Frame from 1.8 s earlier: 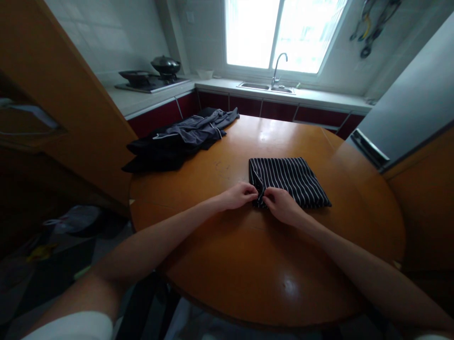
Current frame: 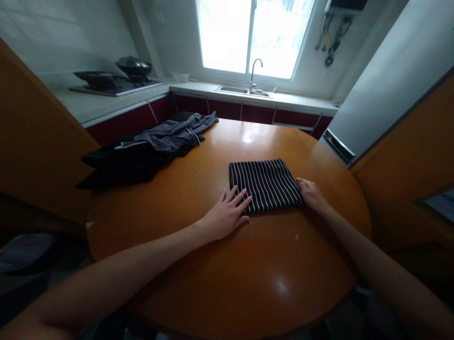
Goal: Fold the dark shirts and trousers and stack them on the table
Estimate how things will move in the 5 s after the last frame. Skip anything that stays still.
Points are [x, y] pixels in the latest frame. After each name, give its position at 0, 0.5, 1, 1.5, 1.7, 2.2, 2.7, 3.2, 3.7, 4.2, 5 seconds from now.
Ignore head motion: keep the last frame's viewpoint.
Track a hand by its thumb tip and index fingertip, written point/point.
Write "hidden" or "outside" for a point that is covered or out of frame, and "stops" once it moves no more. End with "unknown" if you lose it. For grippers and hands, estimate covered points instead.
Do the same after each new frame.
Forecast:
black and white striped shirt: [265, 185] [264, 180] [315, 173] [322, 171] [325, 170] [331, 167] stops
left hand: [248, 216]/[254, 199] [235, 203]/[250, 196] [245, 203]/[251, 195] [244, 204]/[251, 195] [245, 204]/[251, 195] [245, 204]/[251, 196] [246, 204]/[251, 196] [244, 206]/[252, 198] [240, 213]/[250, 205] [240, 210]/[247, 206] [218, 181]/[223, 180]
right hand: [297, 179]/[292, 179] [289, 173]/[292, 174] [335, 163]/[343, 163] [292, 162]/[296, 158] [282, 175]/[289, 162] [302, 171]/[305, 162] [272, 180]/[271, 172] [259, 168]/[261, 163] [260, 174]/[259, 168] stops

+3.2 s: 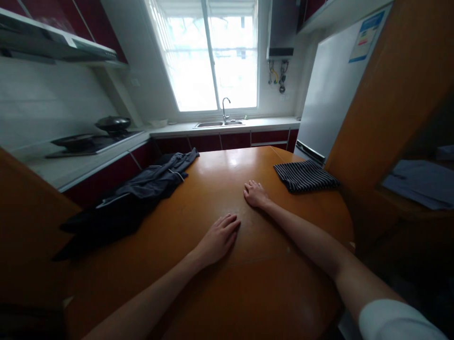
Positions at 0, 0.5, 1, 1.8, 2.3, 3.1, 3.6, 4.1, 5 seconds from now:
dark gray polo shirt: [155, 179] [155, 179] [155, 179] [155, 179] [155, 179] [161, 180] [169, 184] [185, 187] [220, 185]
left hand: [235, 232]/[242, 222] [232, 241]/[241, 230] [231, 238]/[239, 232] [205, 215]/[211, 212] [137, 202]/[127, 192] [136, 208]/[132, 200] [188, 207]/[191, 204] [184, 202]/[186, 199] [254, 196]/[259, 193]
right hand: [244, 191]/[245, 186] [247, 196]/[246, 191] [247, 196]/[246, 191] [247, 196]/[246, 191] [247, 196]/[246, 191] [247, 196]/[246, 192] [247, 196]/[246, 192] [247, 195]/[246, 192] [269, 174]/[267, 169]

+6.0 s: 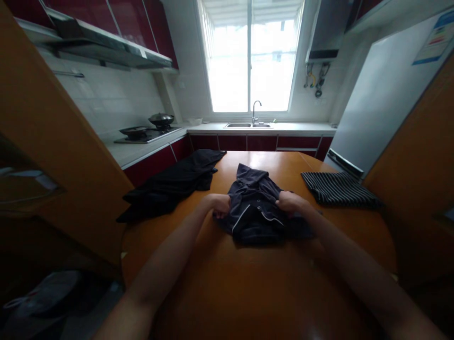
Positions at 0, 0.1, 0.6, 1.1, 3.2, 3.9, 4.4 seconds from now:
dark gray polo shirt: [255, 202] [256, 207] [258, 211] [258, 214] [246, 211] [247, 186] [250, 190]
left hand: [227, 211]/[227, 211] [229, 210]/[227, 211] [237, 195]/[243, 191] [215, 196]/[216, 194] [231, 162]/[231, 158] [229, 200]/[234, 198] [211, 243]/[228, 223]
right hand: [276, 203]/[281, 206] [274, 204]/[279, 209] [278, 191]/[275, 185] unknown

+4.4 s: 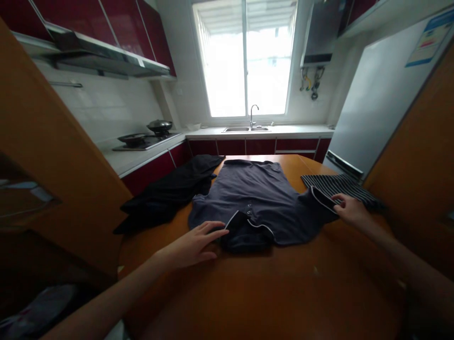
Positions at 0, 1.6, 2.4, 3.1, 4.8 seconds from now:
dark gray polo shirt: [251, 196] [257, 234] [258, 234] [257, 232] [257, 228]
left hand: [212, 254]/[229, 232] [230, 176]/[224, 176] [230, 175]/[225, 174] unknown
right hand: [335, 207]/[329, 201] [282, 175]/[286, 174] [286, 177]/[288, 176] [288, 169]/[291, 166] [286, 168]/[288, 167]

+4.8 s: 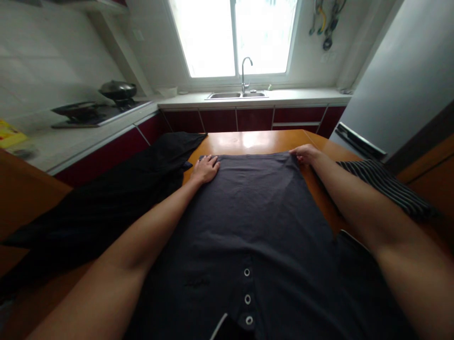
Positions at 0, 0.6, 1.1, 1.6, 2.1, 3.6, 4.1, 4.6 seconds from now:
dark gray polo shirt: [250, 236] [250, 234] [253, 234] [253, 234] [253, 234] [250, 230] [253, 228] [257, 230]
left hand: [219, 162]/[217, 157] [218, 161]/[216, 157] [219, 159]/[217, 154] [227, 161]/[226, 155] [238, 173]/[238, 165] [292, 157]/[286, 156] [290, 151]/[287, 149] [288, 148]/[285, 148]
right hand: [289, 151]/[291, 150] [276, 156]/[278, 149] [273, 163]/[280, 155] [279, 158]/[285, 152] [279, 177]/[287, 167] [316, 230]/[314, 232] stops

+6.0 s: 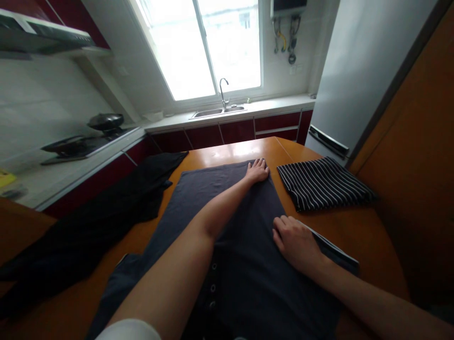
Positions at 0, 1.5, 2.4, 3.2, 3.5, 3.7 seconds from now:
dark gray polo shirt: [228, 244] [221, 245] [226, 243] [219, 244] [219, 244] [219, 248]
left hand: [269, 168]/[266, 161] [270, 193]/[271, 181] [276, 191]/[276, 180] [156, 339]/[187, 300] outside outside
right hand: [276, 230]/[276, 233] [290, 212]/[289, 216] [336, 259]/[338, 257] outside outside outside

